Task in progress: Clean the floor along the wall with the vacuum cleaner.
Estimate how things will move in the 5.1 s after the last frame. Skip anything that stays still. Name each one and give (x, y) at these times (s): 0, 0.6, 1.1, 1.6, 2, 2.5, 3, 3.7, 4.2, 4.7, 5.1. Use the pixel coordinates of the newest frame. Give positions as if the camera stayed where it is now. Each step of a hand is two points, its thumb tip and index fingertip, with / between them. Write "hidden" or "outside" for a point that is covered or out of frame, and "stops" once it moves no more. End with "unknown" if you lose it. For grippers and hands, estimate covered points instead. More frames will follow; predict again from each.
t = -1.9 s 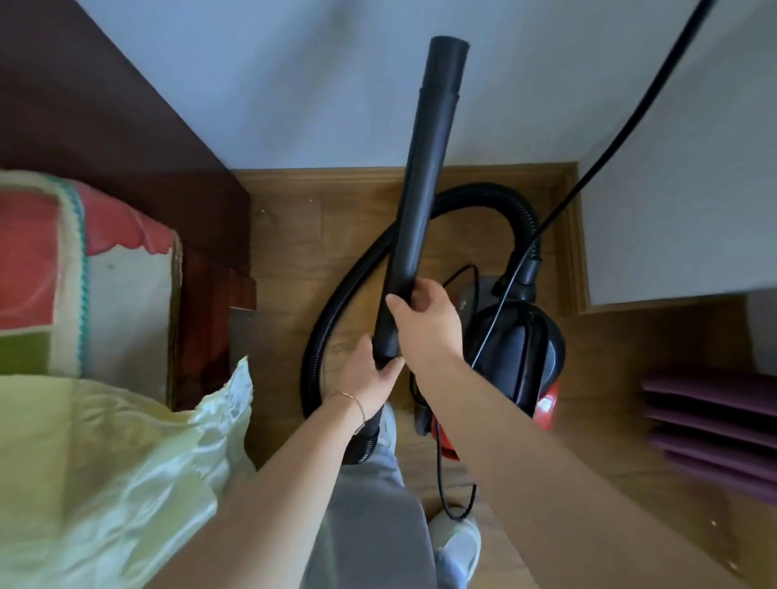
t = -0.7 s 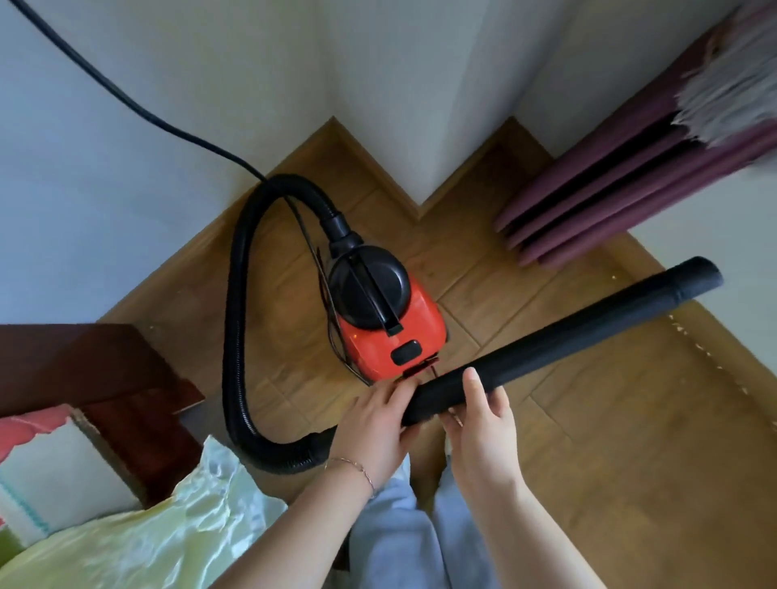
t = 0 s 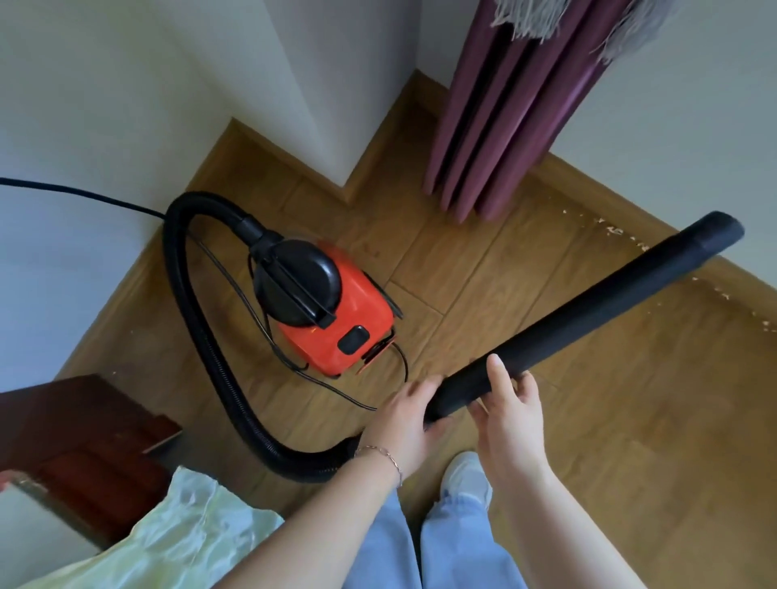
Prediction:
black vacuum tube with hose: (577, 319) (543, 355) (474, 358) (466, 360) (468, 368) (539, 362) (563, 340) (547, 265) (531, 277) (569, 289) (589, 288)
left hand: (449, 412)/(445, 375) (412, 390)/(418, 373) (338, 372)/(358, 339) (345, 370)/(362, 343) (348, 371)/(365, 344) (435, 463)/(462, 398) (475, 440)/(502, 391) (524, 345)/(521, 310) (510, 372)/(504, 326) (545, 378)/(541, 326) (565, 370)/(561, 323)
right hand: (490, 357)/(486, 359) (440, 384)/(440, 386) (417, 372)/(430, 371) (419, 371)/(427, 367) (429, 377)/(433, 375) (497, 373)/(497, 362) (530, 358)/(568, 343) (517, 311)/(536, 291) (509, 300)/(527, 286) (543, 310)/(561, 300) (563, 305)/(578, 299)

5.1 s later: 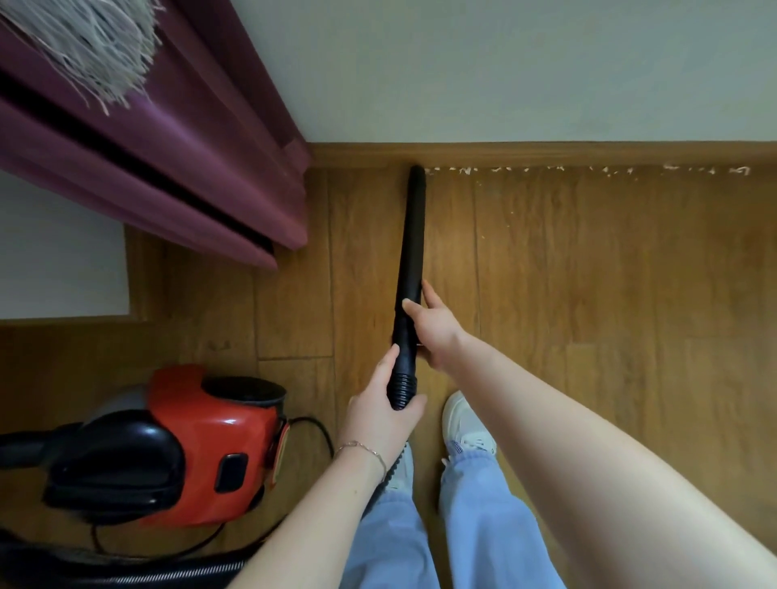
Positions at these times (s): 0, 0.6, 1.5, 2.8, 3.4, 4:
black vacuum tube with hose: (410, 276) (441, 274) (437, 267) (501, 329) (475, 265) (525, 260)
left hand: (426, 389)/(400, 336) (447, 392)/(421, 343) (445, 386)/(417, 338) (498, 462)/(471, 399) (489, 385)/(458, 339) (549, 377)/(511, 328)
right hand: (404, 303)/(419, 280) (423, 312)/(448, 285) (419, 308)/(441, 282) (478, 368)/(498, 344) (459, 305)/(476, 282) (510, 300)/(523, 278)

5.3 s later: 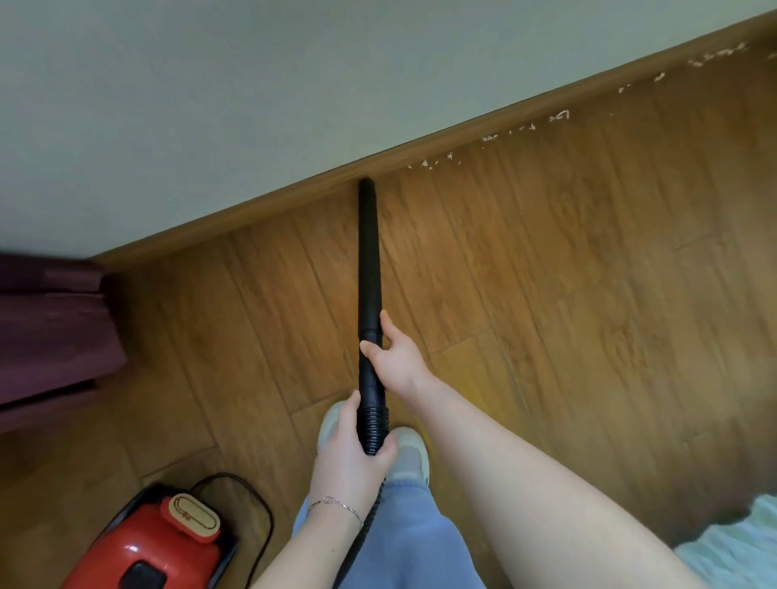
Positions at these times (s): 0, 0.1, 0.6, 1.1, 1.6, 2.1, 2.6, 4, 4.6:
black vacuum tube with hose: (370, 295) (359, 299) (394, 271) (352, 289) (399, 289) (454, 273) (468, 263) (524, 282) (544, 220)
red and black vacuum cleaner body: (136, 565) (149, 543) (149, 543) (149, 543) (149, 543) (149, 543) (149, 543) (255, 473) (339, 395)
left hand: (394, 428)/(363, 383) (381, 434)/(349, 388) (400, 395)/(374, 347) (358, 430)/(333, 380) (461, 421)/(424, 385) (542, 390)/(501, 364) (534, 385)/(494, 350) (548, 412)/(517, 367) (588, 337)/(554, 303)
right hand: (364, 341)/(384, 309) (353, 345)/(373, 311) (381, 313)/(405, 286) (339, 336)/(364, 304) (405, 339)/(414, 304) (467, 319)/(465, 284) (474, 308)/(477, 277) (509, 325)/(520, 299) (536, 265)/(541, 242)

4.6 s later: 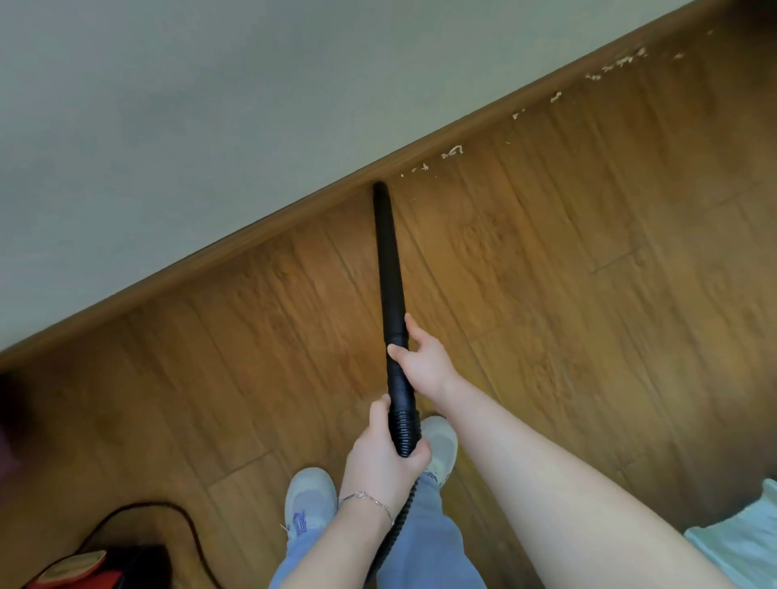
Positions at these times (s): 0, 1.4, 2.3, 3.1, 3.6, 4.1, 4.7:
black vacuum tube with hose: (392, 299) (429, 256) (471, 232) (516, 185) (585, 143) (618, 133) (639, 127)
left hand: (425, 433)/(398, 392) (431, 381)/(414, 337) (460, 343)/(445, 300) (512, 290)/(493, 253) (581, 238)/(558, 205) (619, 229)/(592, 199) (643, 222)/(615, 192)
right hand: (390, 344)/(406, 311) (414, 297)/(436, 273) (445, 270)/(473, 251) (489, 228)/(511, 211) (553, 188)/(572, 174) (585, 178)/(600, 165) (606, 171)/(619, 158)

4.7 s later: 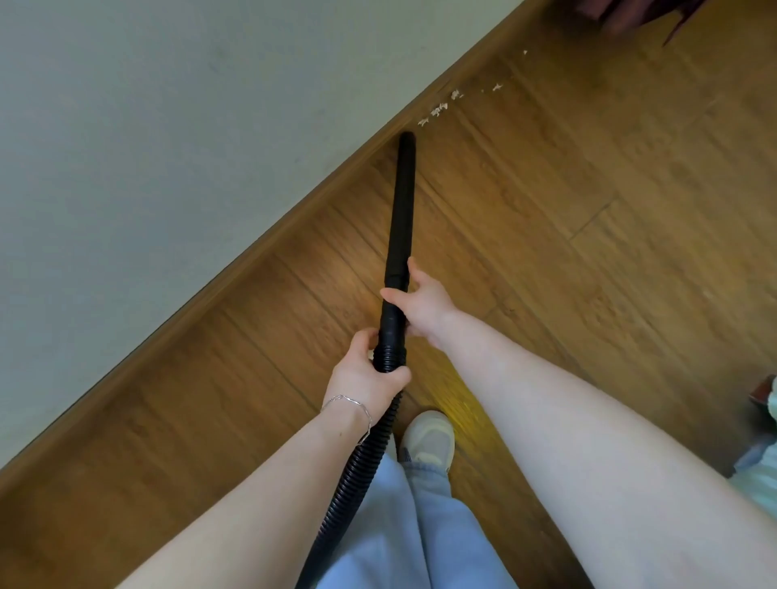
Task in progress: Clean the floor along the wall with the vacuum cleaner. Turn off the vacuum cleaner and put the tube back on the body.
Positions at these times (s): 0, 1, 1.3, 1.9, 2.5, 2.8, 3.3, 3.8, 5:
black vacuum tube with hose: (399, 243) (414, 183) (425, 177) (482, 149) (533, 117) (543, 98) (553, 143) (579, 205) hidden
left hand: (405, 365)/(385, 325) (395, 302)/(383, 268) (406, 294)/(399, 262) (472, 262)/(459, 236) (525, 226)/(508, 200) (536, 204)/(515, 177) (569, 259)/(544, 235) (620, 380)/(581, 326) unknown
right hand: (381, 293)/(410, 258) (389, 233)/(421, 212) (398, 226)/(429, 206) (455, 200)/(479, 183) (504, 170)/(526, 157) (516, 151)/(535, 137) (532, 194)/(547, 176) (556, 282)/(554, 276) outside

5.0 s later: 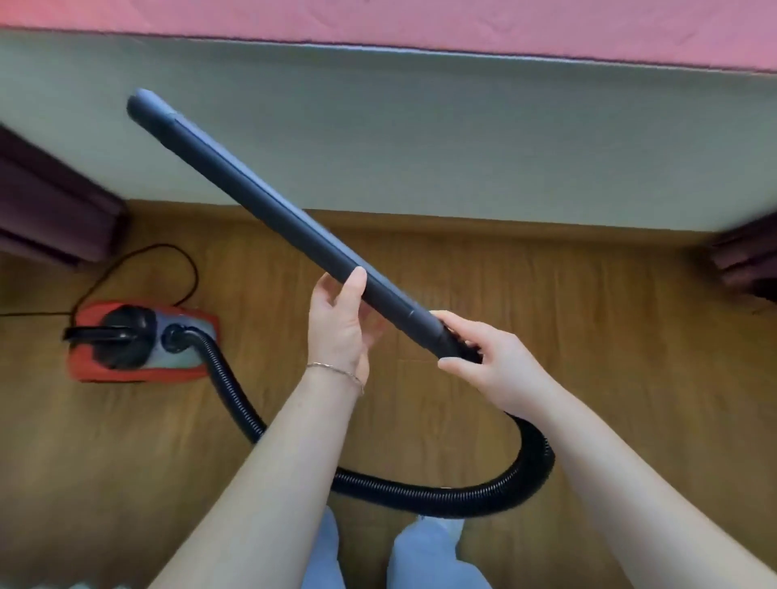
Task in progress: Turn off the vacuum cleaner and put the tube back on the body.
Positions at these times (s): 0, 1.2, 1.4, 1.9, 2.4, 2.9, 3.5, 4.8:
black vacuum tube with hose: (295, 227) outside outside outside (12, 338) (19, 347) outside outside
left hand: (363, 271)/(353, 263) outside outside (83, 320)/(61, 326) (94, 323)/(77, 327) (96, 325)/(75, 328) (21, 347)/(11, 323) outside
right hand: (439, 359)/(427, 309) (27, 299)/(7, 289) (25, 288)/(11, 280) (76, 298)/(71, 296) (92, 301)/(86, 296) (98, 307)/(93, 301) (69, 306)/(60, 304) (25, 310)/(24, 301)

